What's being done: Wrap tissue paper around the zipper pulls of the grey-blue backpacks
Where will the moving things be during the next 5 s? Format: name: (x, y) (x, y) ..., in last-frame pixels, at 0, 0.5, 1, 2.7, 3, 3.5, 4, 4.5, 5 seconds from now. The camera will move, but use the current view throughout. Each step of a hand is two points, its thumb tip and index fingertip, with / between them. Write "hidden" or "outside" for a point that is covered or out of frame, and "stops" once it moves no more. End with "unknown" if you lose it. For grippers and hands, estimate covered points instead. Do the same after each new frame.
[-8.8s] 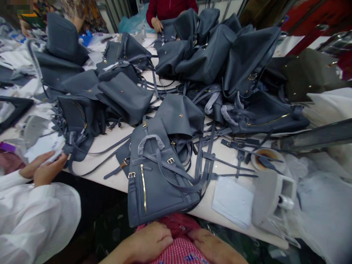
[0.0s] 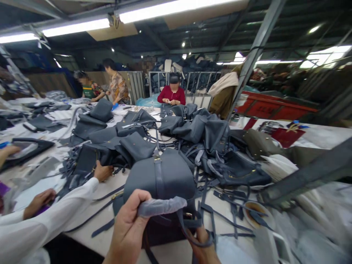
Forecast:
grey-blue backpack with wrapped handle: (161, 197) (167, 226) (170, 225) (214, 209) (243, 232) (231, 241) (226, 213) (212, 208) (208, 203)
leather pull tag with gold ring: hidden hidden hidden (270, 198) (252, 183) (257, 174) (230, 168) (235, 211) (204, 169)
right hand: (183, 233)/(183, 215) (193, 240)/(184, 247) unknown

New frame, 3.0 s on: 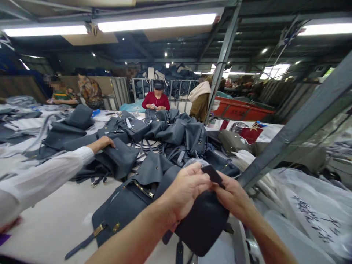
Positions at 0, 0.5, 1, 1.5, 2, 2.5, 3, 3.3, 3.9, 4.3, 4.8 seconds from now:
grey-blue backpack with wrapped handle: (195, 213) (192, 225) (196, 204) (183, 202) (183, 199) (188, 197) (187, 203) (187, 206) stops
leather pull tag with gold ring: (212, 175) (214, 166) (199, 164) (203, 202) (180, 168) (182, 177) (178, 177) (178, 182) stops
left hand: (215, 179)/(215, 173) (197, 183)/(197, 184) (186, 174)/(181, 181) (190, 171)/(184, 182) (179, 169)/(182, 174) (179, 178)/(184, 176) (179, 178)/(174, 179) (182, 186)/(180, 188) (180, 193)/(180, 192) (179, 189)/(180, 190) (185, 193)/(182, 188)
right hand: (208, 182)/(209, 188) (211, 181)/(209, 190) (201, 169)/(199, 182) (192, 189)/(190, 197) (184, 179)/(182, 190) (182, 184)/(186, 192) (182, 186)/(178, 180) (180, 182)/(179, 176) (183, 188)/(179, 177) (184, 187)/(181, 176) (183, 186)/(182, 176)

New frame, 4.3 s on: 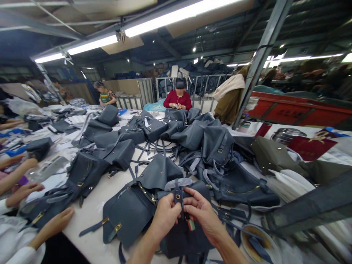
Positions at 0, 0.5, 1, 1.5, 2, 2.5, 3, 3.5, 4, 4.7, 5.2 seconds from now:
grey-blue backpack with wrapped handle: (184, 233) (185, 233) (185, 234) (184, 231) (186, 229) (187, 226) (187, 216) (191, 218) (191, 218) (197, 214) (199, 217)
leather pull tag with gold ring: (178, 197) (180, 199) (181, 203) (182, 202) (182, 205) (184, 208) (185, 210) (176, 231) (168, 205) (185, 186) (185, 207)
left hand: (180, 205)/(181, 206) (185, 213)/(184, 205) (178, 205)/(174, 203) (177, 201)/(179, 209) (177, 197)/(178, 204) (179, 198)/(181, 205) (176, 192)/(176, 199) (183, 200)/(182, 206) (183, 178)/(182, 182) (194, 181)/(191, 183) (196, 192)/(188, 178)

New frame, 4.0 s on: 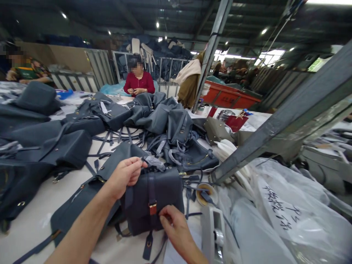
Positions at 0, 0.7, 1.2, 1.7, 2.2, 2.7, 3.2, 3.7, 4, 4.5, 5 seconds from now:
grey-blue backpack with wrapped handle: (154, 199) (165, 190) (165, 195) (165, 190) (164, 187) (157, 189) (156, 191) (150, 196) (150, 197) (148, 203) (144, 210)
leather pull tag with gold ring: (130, 195) (149, 171) (148, 191) (149, 193) (147, 189) (142, 188) (143, 190) (139, 190) (139, 190) (140, 191) (139, 199)
leather pull tag with long strap: (206, 197) (206, 197) (207, 195) (208, 198) (211, 197) (201, 192) (164, 225) stops
white tissue paper sheet: hidden hidden hidden hidden hidden hidden (181, 253) (181, 253) (181, 253) (188, 255) (192, 234)
left hand: (145, 164)/(144, 168) (157, 164)/(155, 166) (158, 174)/(152, 163) (156, 176)/(156, 185) (153, 173)/(154, 180) (147, 172)/(149, 169) (148, 174)/(148, 178) (145, 177)/(146, 179) (145, 176)/(146, 179) (145, 179)/(146, 180) (144, 185)/(142, 187)

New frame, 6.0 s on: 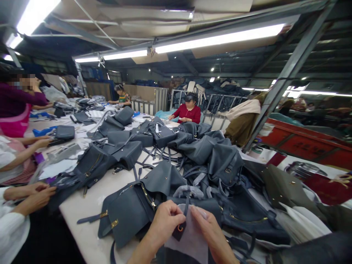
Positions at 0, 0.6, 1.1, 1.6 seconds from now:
leather pull tag with gold ring: (180, 228) (188, 238) stops
white tissue paper sheet: (190, 241) (186, 236) (188, 235) (190, 232)
left hand: (182, 219)/(183, 222) (179, 203)/(176, 202) (191, 236)/(191, 229) (191, 235)/(189, 224)
right hand: (191, 207)/(184, 215) (188, 211)/(191, 216) (190, 209)/(192, 214) (192, 204)/(191, 210)

